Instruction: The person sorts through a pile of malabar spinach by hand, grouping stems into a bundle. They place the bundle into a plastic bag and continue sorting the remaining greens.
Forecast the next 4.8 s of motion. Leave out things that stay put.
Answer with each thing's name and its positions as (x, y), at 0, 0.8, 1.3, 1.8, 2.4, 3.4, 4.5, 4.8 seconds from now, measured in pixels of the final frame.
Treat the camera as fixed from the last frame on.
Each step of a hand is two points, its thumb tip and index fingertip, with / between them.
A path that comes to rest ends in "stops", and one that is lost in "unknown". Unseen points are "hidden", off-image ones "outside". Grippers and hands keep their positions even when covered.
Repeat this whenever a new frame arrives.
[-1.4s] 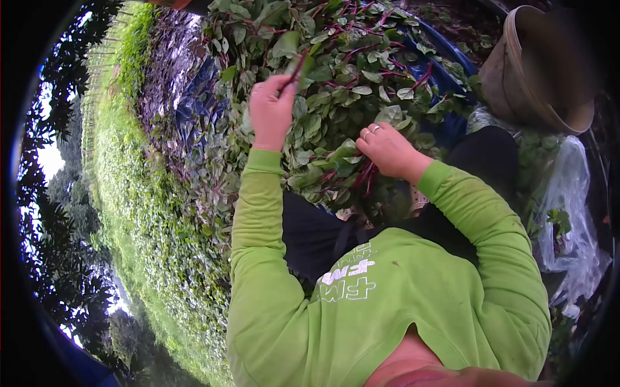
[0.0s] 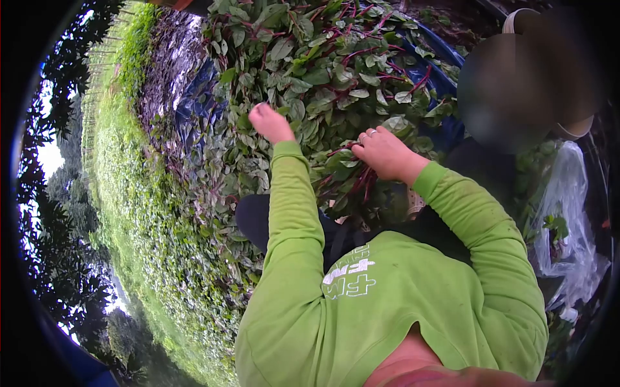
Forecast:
bundle of malabar spinach: (356, 174) (359, 175) (362, 187) (431, 133) (513, 143) (512, 249) hidden hidden
clear plastic bag holding greens: (560, 208) (560, 208) (560, 208) (560, 208) (534, 253) (511, 200) (542, 192) (542, 192)
left hand: (261, 101)/(262, 103) (344, 124)/(354, 130) (361, 139)/(366, 140) (285, 140)/(292, 133) (575, 143)/(561, 134) (535, 144)/(536, 154) (335, 101)/(336, 99) (290, 91)/(290, 86)
right hand: (377, 165)/(363, 150) (365, 154)/(346, 138) (358, 177)/(347, 171) (483, 143)/(511, 95) (568, 248)/(581, 195) (551, 243)/(560, 233) (403, 156)/(398, 142) (359, 122)/(354, 112)

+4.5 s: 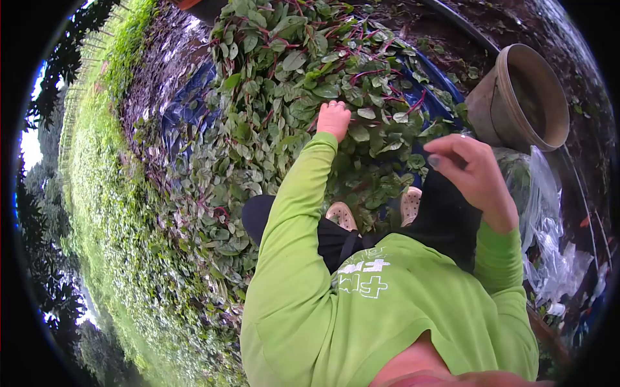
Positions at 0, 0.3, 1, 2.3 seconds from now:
red spinach stem with leaves: hidden (306, 75) (360, 150) (366, 175)
left hand: (343, 116)/(343, 114) (311, 100)/(310, 95) (348, 154)/(352, 152) (358, 86)/(357, 78)
right hand: (437, 158)/(433, 148) (389, 132)/(385, 123) (380, 144)/(374, 140) (383, 174)/(385, 168)

